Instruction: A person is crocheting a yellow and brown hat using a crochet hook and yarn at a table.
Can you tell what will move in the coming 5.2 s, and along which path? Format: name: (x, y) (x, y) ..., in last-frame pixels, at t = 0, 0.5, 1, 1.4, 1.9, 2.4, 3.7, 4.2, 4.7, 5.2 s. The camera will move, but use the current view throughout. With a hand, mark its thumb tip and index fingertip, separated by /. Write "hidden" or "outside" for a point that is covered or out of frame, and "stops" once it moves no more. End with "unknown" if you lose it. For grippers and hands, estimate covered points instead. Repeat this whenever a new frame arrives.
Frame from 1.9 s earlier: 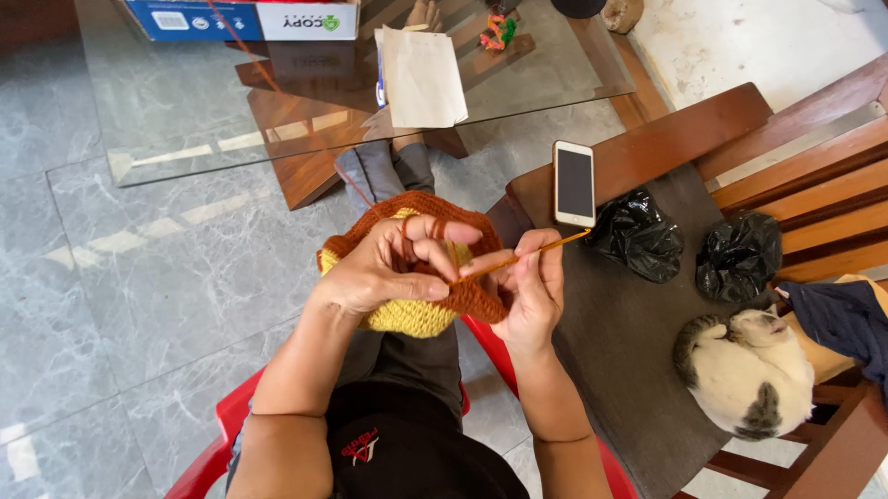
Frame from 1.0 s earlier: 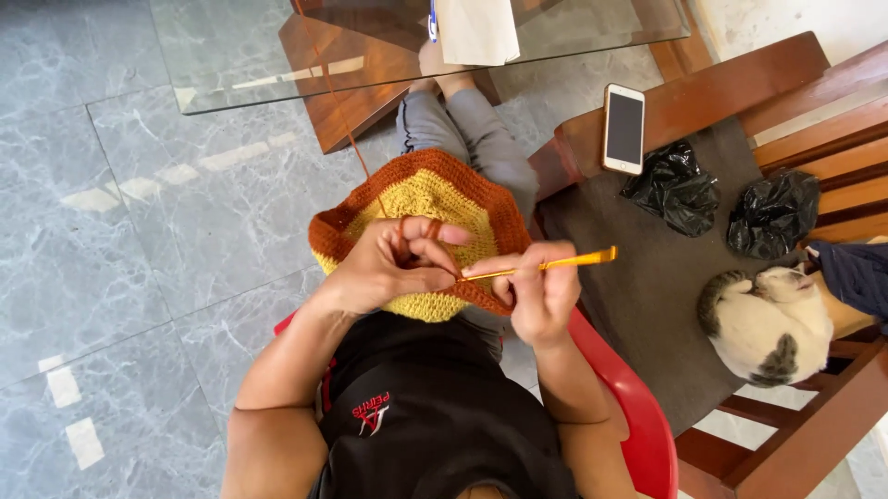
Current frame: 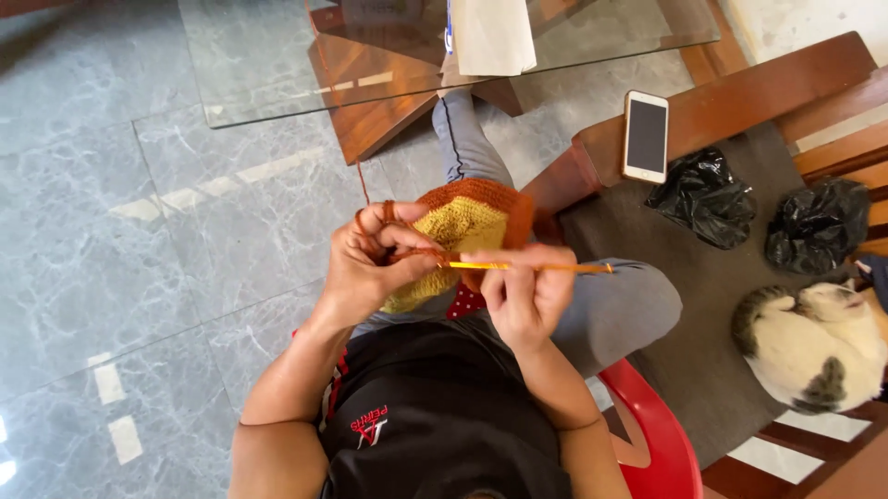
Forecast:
yellow and brown crocheted hat: (455, 233) (429, 214) (419, 264) (422, 254) (429, 257) (425, 253) (438, 305) (440, 307) stops
golden crochet hook: (527, 266) (433, 224) (544, 248) (509, 240) (479, 251) (521, 243) (540, 235) (534, 219) (548, 249) (551, 242)
brown yarn strand: (364, 187) (342, 190) (378, 206) (385, 192) (386, 190) (366, 188) (371, 174) (376, 175) stops
left hand: (442, 265)/(425, 205) (420, 215)/(346, 151) (453, 268)/(439, 186) (475, 253)/(447, 175) (461, 247)/(435, 165) (438, 267)/(455, 201) (451, 232)/(461, 174) (478, 238)/(463, 165) (461, 249)/(470, 177) (481, 244)/(473, 172)
right hand: (525, 255)/(495, 265) (422, 225)/(423, 221) (545, 248)/(538, 248) (505, 237)/(506, 238) (465, 250)/(468, 251) (530, 244)/(527, 244) (542, 235)/(540, 231) (540, 219)/(540, 215) (548, 248)/(546, 245) (552, 242)/(551, 241)

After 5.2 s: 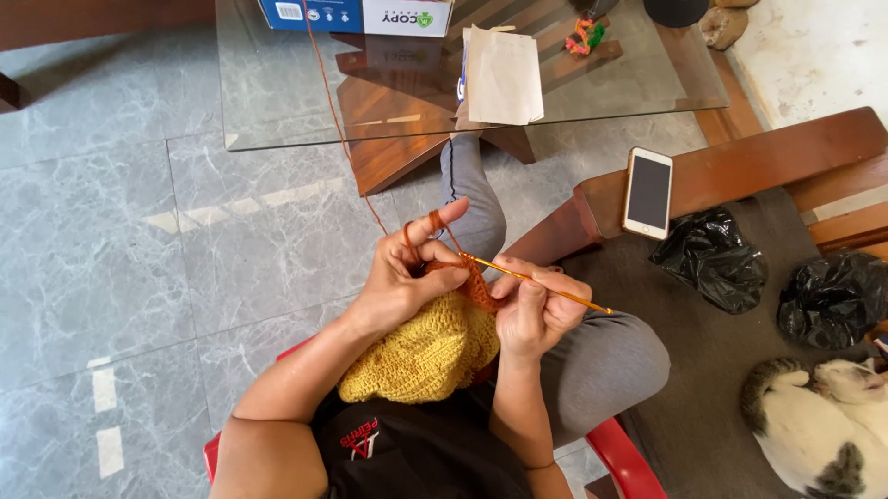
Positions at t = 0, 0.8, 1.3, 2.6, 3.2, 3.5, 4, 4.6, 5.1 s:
golden crochet hook: (536, 283) (525, 279) (535, 267) (533, 260) (536, 290) (473, 263) (531, 281) (513, 280) (515, 273)
brown yarn strand: (370, 205) (373, 208) (356, 173) (395, 204) (387, 207) (387, 202) (373, 200) (385, 203) (390, 203)
left hand: (466, 279)/(464, 207) (470, 293)/(479, 229) (433, 235)/(432, 220) (469, 288)/(447, 189) (460, 265)/(439, 194) (459, 261)/(434, 184) (450, 261)/(438, 191) (458, 275)/(446, 195) (473, 297)/(470, 224)
right hand: (536, 282)/(536, 282) (544, 280)/(545, 278) (548, 264)/(546, 265) (539, 259)/(542, 259) (520, 278)/(534, 288) (464, 266)/(474, 272) (535, 283)/(542, 287) (507, 271)/(518, 279) (519, 273)/(528, 273)

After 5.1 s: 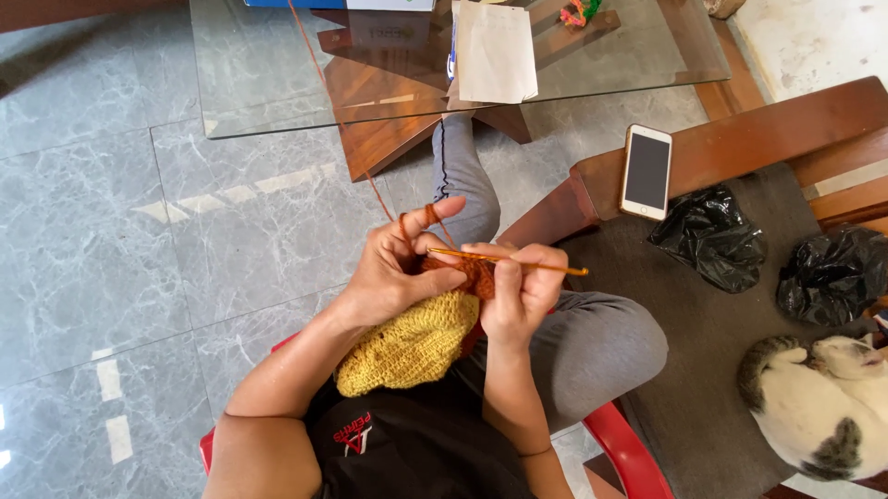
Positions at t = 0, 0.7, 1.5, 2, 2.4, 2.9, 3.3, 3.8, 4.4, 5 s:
golden crochet hook: (508, 261) (532, 260) (523, 278) (506, 266) (512, 258) (531, 274) (471, 298) (532, 295) (529, 267) (529, 265)
left hand: (465, 286)/(460, 210) (406, 285)/(446, 177) (431, 274)/(436, 185) (474, 279)/(463, 190) (467, 293)/(469, 204) (450, 284)/(460, 211) (447, 259)/(438, 190) (440, 273)/(448, 230) (431, 253)/(436, 240) (439, 273)/(472, 222)
right hand: (511, 260)/(521, 260) (540, 260)/(548, 256) (524, 278)/(532, 279) (496, 261)/(507, 260) (517, 257)/(518, 256) (536, 272)/(536, 272) (448, 272)/(463, 288) (530, 289)/(536, 299) (540, 266)/(543, 264) (543, 265)/(545, 261)

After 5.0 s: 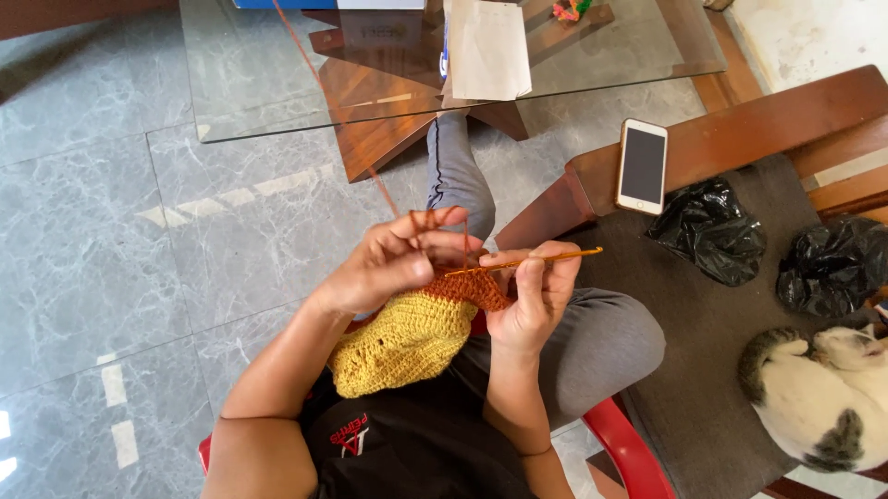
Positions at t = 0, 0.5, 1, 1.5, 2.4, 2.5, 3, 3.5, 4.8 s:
golden crochet hook: (524, 262) (540, 259) (539, 258) (458, 257) (468, 264) (467, 256) (523, 285) (526, 268) (528, 268)
brown yarn strand: (380, 184) (342, 165) (389, 195) (375, 187) (377, 183) (376, 184) (361, 192) (370, 193) (338, 170)
left hand: (432, 272)/(465, 220) (431, 258)/(407, 229) (471, 276)/(436, 172) (460, 261)/(409, 165) (458, 261)/(432, 178) (449, 258)/(430, 182) (415, 279)/(435, 235) (446, 274)/(457, 217) (402, 215)/(396, 222)
right hand: (539, 261)/(540, 257) (548, 257)/(553, 256) (551, 257)/(552, 256) (451, 264)/(459, 273) (457, 263)/(466, 267) (461, 261)/(470, 263) (533, 288)/(534, 287) (544, 271)/(543, 266) (540, 262)/(540, 259)

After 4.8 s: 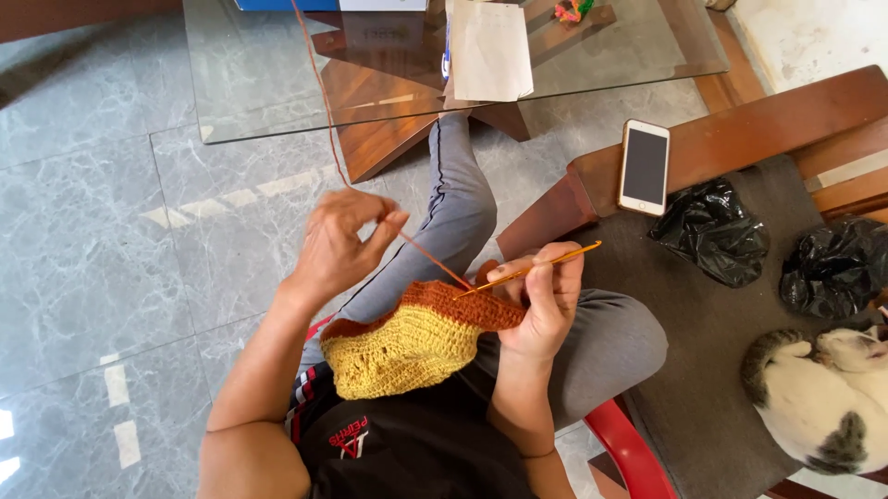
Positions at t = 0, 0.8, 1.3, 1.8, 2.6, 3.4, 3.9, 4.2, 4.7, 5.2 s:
golden crochet hook: (530, 269) (491, 281) (519, 258) (500, 297) (521, 295) (522, 281) (509, 275) (458, 268) (524, 284) (536, 270)
brown yarn strand: (340, 171) (383, 185) (381, 186) (371, 189) (373, 193) (372, 193) (388, 190) (378, 193) (365, 196) (371, 192)
left hand: (403, 215)/(398, 222) (456, 281)/(396, 159) (453, 287)/(428, 180) (437, 265)/(412, 188) (438, 277)/(425, 190) (436, 280)/(430, 202) (465, 277)/(444, 184) (453, 270)/(420, 182) (422, 281)/(431, 193) (437, 265)/(442, 224)
right hand: (542, 263)/(542, 260) (468, 264)/(493, 279) (542, 258)/(532, 253) (480, 274)/(493, 288) (523, 297)/(521, 293) (525, 278)/(521, 277) (502, 270)/(505, 273) (449, 269)/(455, 272) (527, 283)/(529, 282) (545, 274)/(543, 268)

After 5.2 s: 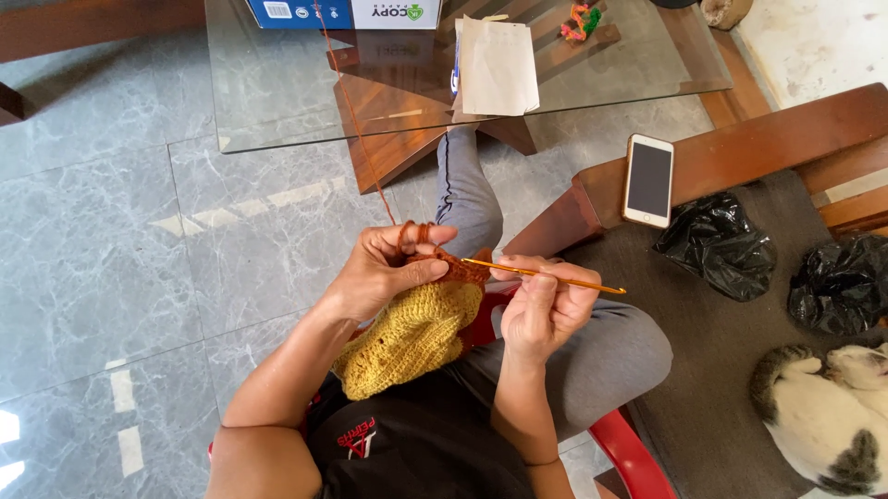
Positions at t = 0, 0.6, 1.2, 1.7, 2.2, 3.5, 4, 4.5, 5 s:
golden crochet hook: (541, 274) (511, 284) (472, 270) (477, 264) (544, 278) (499, 270) (516, 273) (526, 273) (488, 268)
brown yarn strand: (383, 198) (381, 205) (384, 204) (388, 205) (402, 196) (388, 195) (412, 238) (386, 198) (388, 199)
left hand: (444, 269)/(450, 230) (449, 255)/(446, 245) (454, 261)/(460, 248) (459, 273)/(459, 248) (443, 263)/(449, 241) (456, 277)/(421, 176) (406, 229)/(394, 253) (410, 217)/(443, 236) (468, 284)/(442, 188)
right hand: (550, 279)/(548, 273) (489, 256)/(484, 256) (469, 257)/(461, 258) (476, 249)/(468, 251) (550, 276)/(509, 270) (492, 268)/(474, 250) (514, 270)/(493, 258) (551, 279)/(516, 265) (470, 266)/(473, 255)

